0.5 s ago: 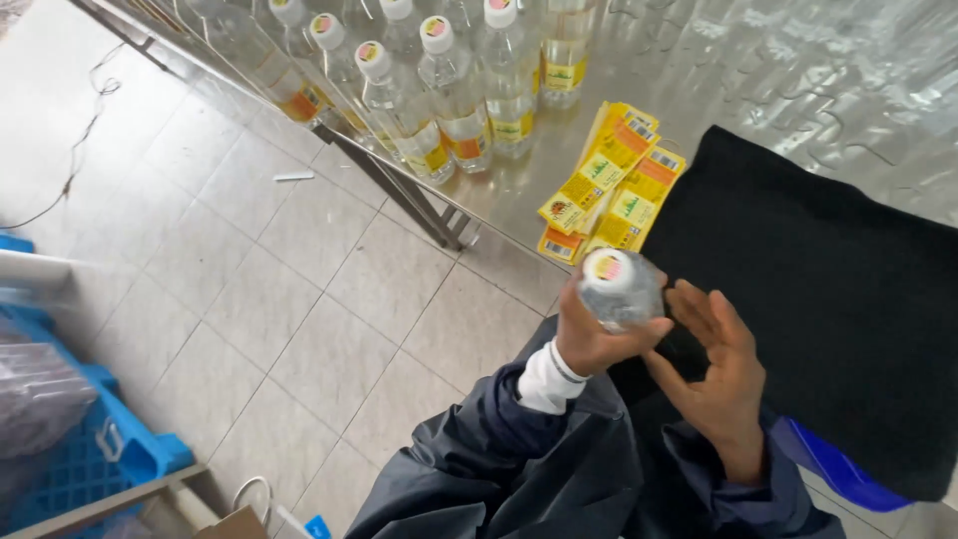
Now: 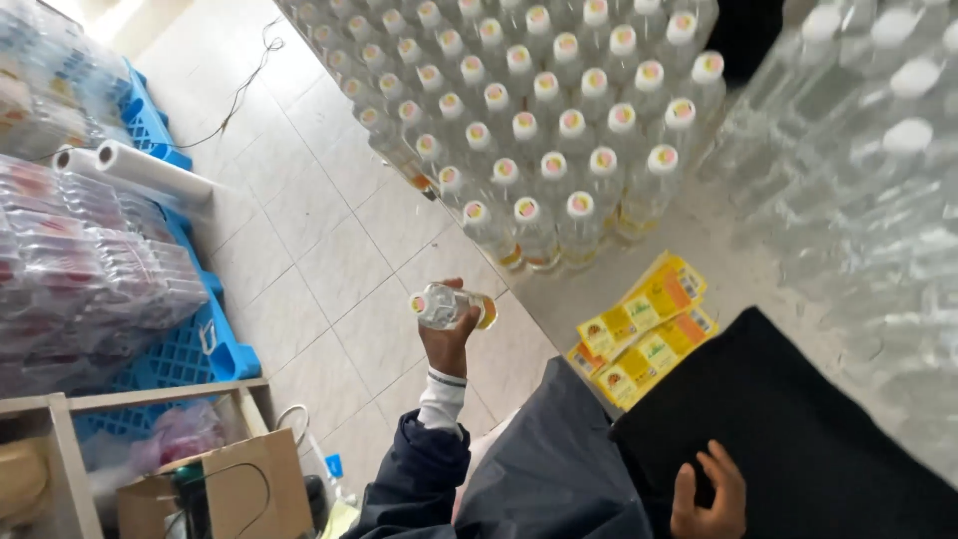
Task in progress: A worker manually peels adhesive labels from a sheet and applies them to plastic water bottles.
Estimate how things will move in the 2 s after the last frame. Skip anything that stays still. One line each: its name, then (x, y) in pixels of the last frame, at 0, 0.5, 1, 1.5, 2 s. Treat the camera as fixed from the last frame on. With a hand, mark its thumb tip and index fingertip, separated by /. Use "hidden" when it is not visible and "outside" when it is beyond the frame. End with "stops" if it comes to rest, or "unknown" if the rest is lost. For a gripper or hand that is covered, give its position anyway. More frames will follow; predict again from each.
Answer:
clear plastic water bottle with white cap and yellow label: (452, 308) (439, 252) (445, 244) (516, 309) (531, 275)
left hand: (478, 301)/(456, 280) (467, 264)/(448, 223) (468, 269)/(460, 227) (529, 341)/(542, 283) (537, 305)/(525, 256)
right hand: (687, 451)/(696, 448) (663, 439)/(685, 428) (518, 265)/(557, 254) (634, 353)/(673, 374) (523, 301)/(558, 279)

